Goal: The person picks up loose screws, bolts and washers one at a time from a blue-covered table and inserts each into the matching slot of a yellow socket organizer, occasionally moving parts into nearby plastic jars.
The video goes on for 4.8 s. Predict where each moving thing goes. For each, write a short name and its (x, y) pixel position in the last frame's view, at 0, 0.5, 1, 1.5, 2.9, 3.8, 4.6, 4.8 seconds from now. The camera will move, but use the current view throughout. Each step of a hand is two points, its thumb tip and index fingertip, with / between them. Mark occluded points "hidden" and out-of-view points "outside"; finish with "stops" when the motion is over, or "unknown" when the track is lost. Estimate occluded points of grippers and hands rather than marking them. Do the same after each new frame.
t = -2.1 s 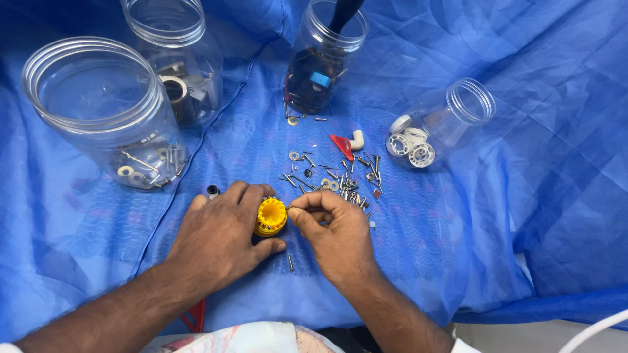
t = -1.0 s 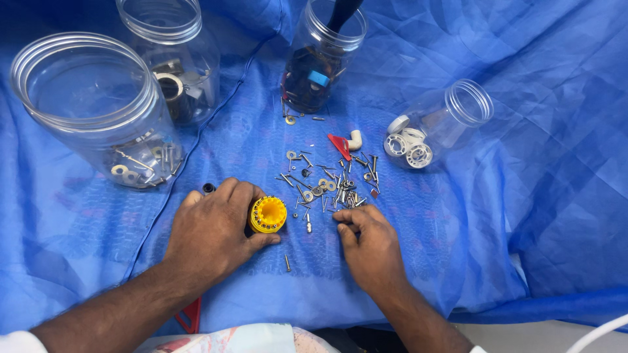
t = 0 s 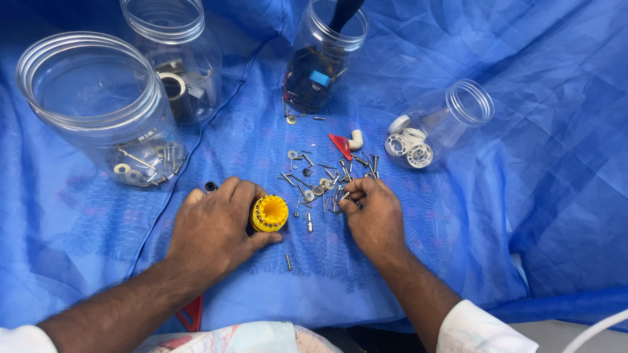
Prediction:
thin brass-toned bit: (344, 197) (346, 195) (340, 196) (330, 200) (290, 203) hidden hidden hidden
right hand: (341, 203)/(348, 191) (351, 203)/(353, 192) (343, 200)/(346, 191) (338, 202)/(334, 194) (294, 207)/(295, 200) (324, 225)/(326, 207) (335, 186)/(342, 173) (333, 183)/(338, 182)

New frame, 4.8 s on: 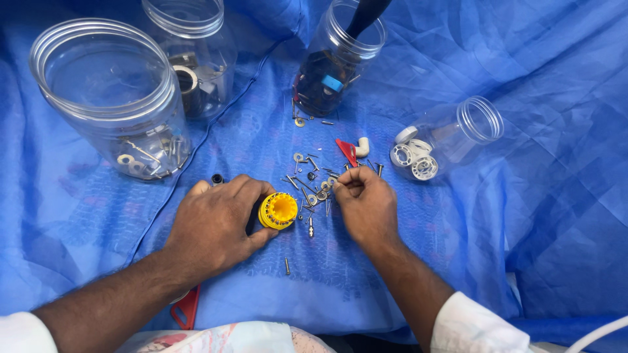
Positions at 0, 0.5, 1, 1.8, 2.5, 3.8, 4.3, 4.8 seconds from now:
thick silver screwdriver bit: (311, 227) (311, 227) (311, 227) (311, 227) (311, 227) (325, 231) (309, 211) (296, 197)
small steel bit: (336, 181) (301, 206) (298, 198) hidden hidden hidden hidden hidden
left hand: (274, 236)/(269, 193) (276, 236)/(269, 193) (275, 235)/(267, 194) (274, 234)/(269, 192) (276, 233)/(268, 191) (274, 232)/(268, 188) (278, 233)/(290, 177) (280, 229)/(281, 181)
right hand: (336, 187)/(341, 186) (307, 205)/(309, 201) (302, 201)/(303, 196) (306, 234)/(300, 199) (322, 245)/(330, 203) (321, 240)/(327, 225) (313, 217)/(311, 213) (299, 200)/(301, 190)

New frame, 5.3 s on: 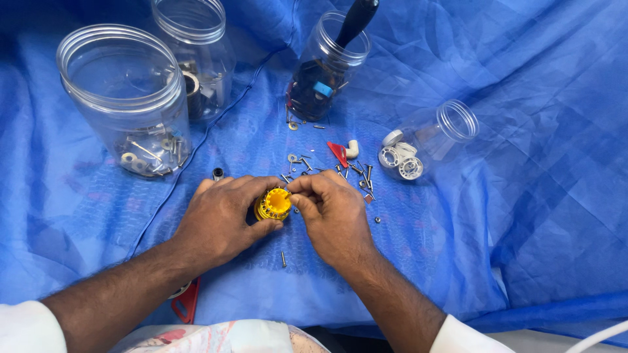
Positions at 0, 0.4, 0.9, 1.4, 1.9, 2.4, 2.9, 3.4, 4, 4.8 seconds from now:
thick silver screwdriver bit: (289, 194) (289, 194) (300, 198) (296, 197) (297, 199) (294, 202) (294, 206) (296, 203) (287, 188) (286, 189)
right hand: (294, 198)/(293, 190) (291, 202)/(295, 190) (302, 203)/(300, 195) (299, 203)/(300, 183) (301, 203)/(303, 195) (297, 209)/(298, 200) (297, 214)/(299, 204) (301, 206)/(303, 198) (293, 194)/(293, 184) (331, 231)/(331, 217)

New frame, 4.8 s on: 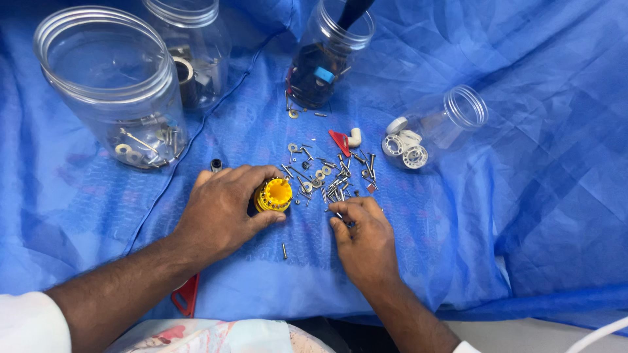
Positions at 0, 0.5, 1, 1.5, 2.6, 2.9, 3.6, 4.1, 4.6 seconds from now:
yellow round bit organizer: (274, 195) (274, 197) (279, 198) (284, 202) (284, 202) (284, 202) (284, 202) (253, 203) (234, 212)
short steel bolt: (285, 250) (285, 250) (285, 250) hidden (291, 172) (149, 21) hidden hidden hidden
thick silver screwdriver bit: (286, 180) (281, 179) (287, 178) (288, 183) (288, 183) (288, 183) (288, 183) (255, 184) hidden
small steel bit: hidden hidden hidden hidden hidden hidden hidden (325, 218) (274, 192)
left hand: (282, 221)/(278, 175) (289, 221)/(268, 178) (272, 215)/(258, 165) (278, 251)/(271, 234) (290, 171)/(280, 164) (134, 26)/(116, 17) (271, 222)/(231, 160) (254, 212)/(227, 175) (236, 221)/(203, 190)
right hand: (333, 222)/(332, 207) (341, 217)/(344, 201) (352, 203)/(347, 192) (333, 230)/(334, 212) (326, 206)/(321, 195) (336, 230)/(335, 216) (334, 223)/(331, 205) (329, 221)/(327, 213) (280, 196)/(278, 186)

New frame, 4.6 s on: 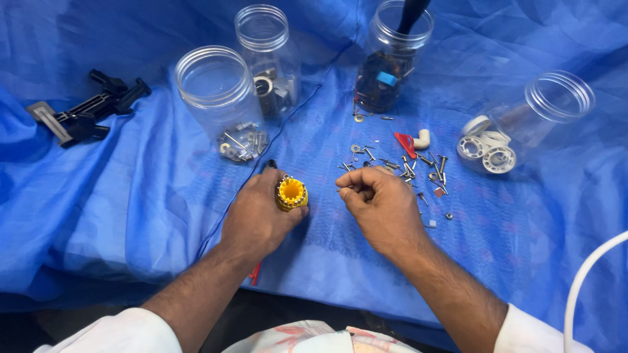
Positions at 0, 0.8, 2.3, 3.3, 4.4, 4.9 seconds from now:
yellow round bit organizer: (291, 193) (284, 195) (286, 193) (285, 194) (283, 193) (277, 194)
small steel bit: (339, 188) (299, 183) hidden hidden hidden hidden
small steel bit: hidden hidden hidden (412, 198) (299, 182) (300, 184)
right hand: (343, 192)/(342, 184) (306, 187)/(302, 178) (438, 206)/(438, 197) (417, 203)/(411, 191) (306, 184)/(304, 178) (308, 189)/(302, 177)

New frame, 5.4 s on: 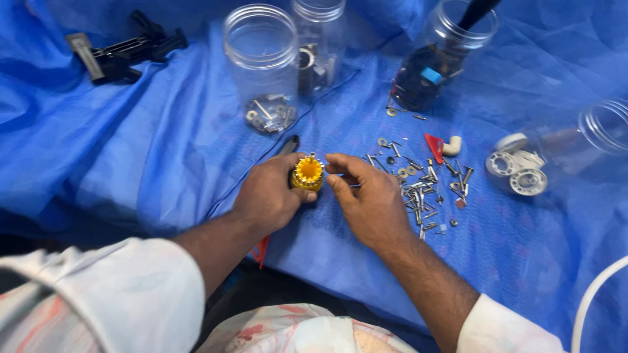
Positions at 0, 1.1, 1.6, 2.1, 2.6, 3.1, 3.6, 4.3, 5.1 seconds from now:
small steel bit: hidden (389, 150) (388, 158) (329, 157) (312, 152) hidden hidden hidden hidden
slender steel bit: hidden hidden hidden hidden hidden hidden hidden (423, 191) (338, 155)
left hand: (316, 196)/(312, 160) (313, 198)/(308, 157) (320, 196)/(311, 158) (327, 195)/(297, 161) stops
right hand: (331, 178)/(330, 155) (394, 156)/(393, 145) (396, 162)/(389, 160) (331, 159)/(333, 145) (320, 158)/(317, 143) (328, 166)/(330, 144) (445, 202)/(451, 187) (424, 198)/(427, 191) (348, 159)/(345, 150)

